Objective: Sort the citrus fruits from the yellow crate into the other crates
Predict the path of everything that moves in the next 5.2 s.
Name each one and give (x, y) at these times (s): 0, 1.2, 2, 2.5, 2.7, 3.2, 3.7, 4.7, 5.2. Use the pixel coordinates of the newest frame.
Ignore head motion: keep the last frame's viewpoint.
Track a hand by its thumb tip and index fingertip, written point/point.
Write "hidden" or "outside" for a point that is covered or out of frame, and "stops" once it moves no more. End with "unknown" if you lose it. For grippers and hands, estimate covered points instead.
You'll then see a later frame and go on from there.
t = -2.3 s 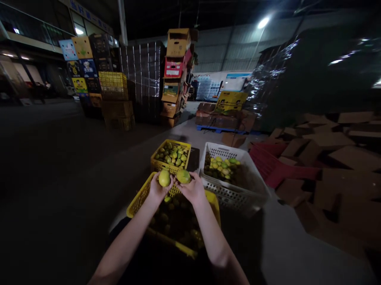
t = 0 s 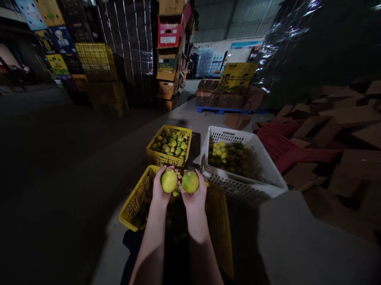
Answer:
green-yellow citrus fruit: (190, 181) hidden (205, 187) (196, 181) (196, 177) (194, 188) (213, 202) (219, 207) (199, 207)
oval yellow-green lemon: (169, 180) (182, 177) (180, 186) (178, 181) (175, 178) (150, 228) (158, 277) (156, 252) (165, 196)
left hand: (167, 166)/(171, 168) (177, 172)/(182, 168) (178, 171)/(184, 173) (174, 169)/(179, 169) (170, 166)/(174, 168) (151, 211)/(155, 207) (162, 257)/(165, 251) (159, 233)/(161, 230) (162, 186)/(166, 185)

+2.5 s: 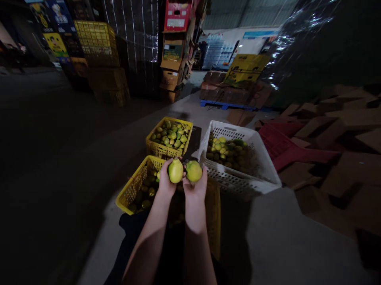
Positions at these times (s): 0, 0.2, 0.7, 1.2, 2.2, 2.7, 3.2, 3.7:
green-yellow citrus fruit: (193, 171) (194, 168) (191, 178) (208, 192) (214, 196) (194, 195) (188, 196) (192, 204)
oval yellow-green lemon: (176, 170) (172, 167) (145, 211) (150, 253) (149, 233) (162, 184) (164, 183) (162, 196)
left hand: (173, 158)/(178, 159) (169, 156)/(172, 158) (147, 196)/(151, 193) (155, 237)/(158, 232) (153, 217)/(156, 214) (160, 174)/(163, 173) (157, 174)/(166, 174) (165, 180)/(167, 190)
right hand: (203, 163)/(194, 163) (200, 163)/(197, 161) (198, 170)/(193, 172) (213, 183)/(208, 184) (220, 186)/(214, 187) (201, 182)/(196, 187) (197, 184)/(192, 185) (195, 188)/(189, 194)

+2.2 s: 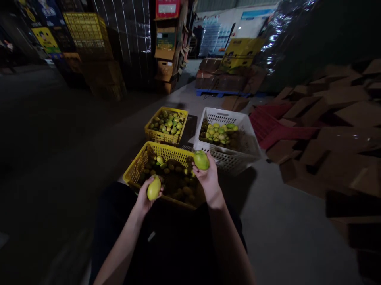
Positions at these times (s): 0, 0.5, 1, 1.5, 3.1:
green-yellow citrus fruit: (201, 161) (186, 160) (182, 162) (184, 164) (197, 166)
oval yellow-green lemon: (154, 188) (162, 158) (163, 157) (161, 164) (165, 115)
left hand: (156, 177)/(158, 177) (159, 150)/(162, 149) (157, 150)/(164, 149) (163, 151)/(165, 157) unknown
right hand: (206, 152)/(201, 154) (191, 150)/(187, 154) (188, 152)/(185, 155) (185, 152)/(181, 158) (201, 159)/(199, 160)

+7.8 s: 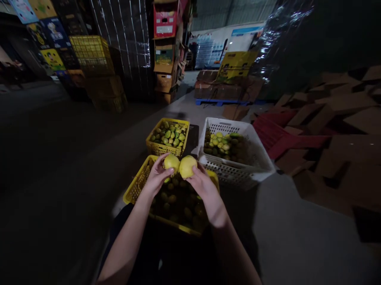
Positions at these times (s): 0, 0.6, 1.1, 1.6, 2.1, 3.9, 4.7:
small yellow lemon: (171, 164) (174, 163) (175, 164) (174, 164) (173, 168) (169, 168) (164, 182)
large yellow lemon with a blemish: (188, 166) (191, 163) (190, 165) (189, 164) (187, 170) hidden (188, 187)
left hand: (174, 169)/(168, 154) (180, 173)/(175, 158) (181, 173)/(173, 159) (178, 174)/(174, 158) (169, 159)/(176, 171) (165, 162)/(171, 160) (172, 167)/(170, 183)
right hand: (192, 165)/(190, 162) (185, 170)/(197, 156) (182, 172)/(192, 158) (183, 172)/(192, 158) (189, 160)/(183, 164) unknown

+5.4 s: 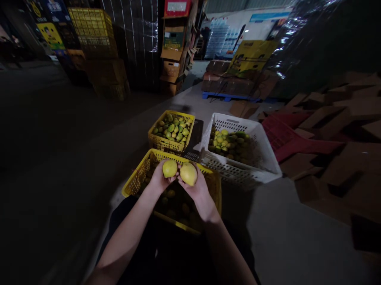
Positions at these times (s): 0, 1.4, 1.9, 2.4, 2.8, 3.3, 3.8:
small yellow lemon: (170, 169) (173, 169) (173, 169) (174, 170) (171, 167) (169, 175) (161, 201)
large yellow lemon with a blemish: (189, 173) (193, 175) (192, 175) (191, 176) (191, 176) (191, 181) (195, 204)

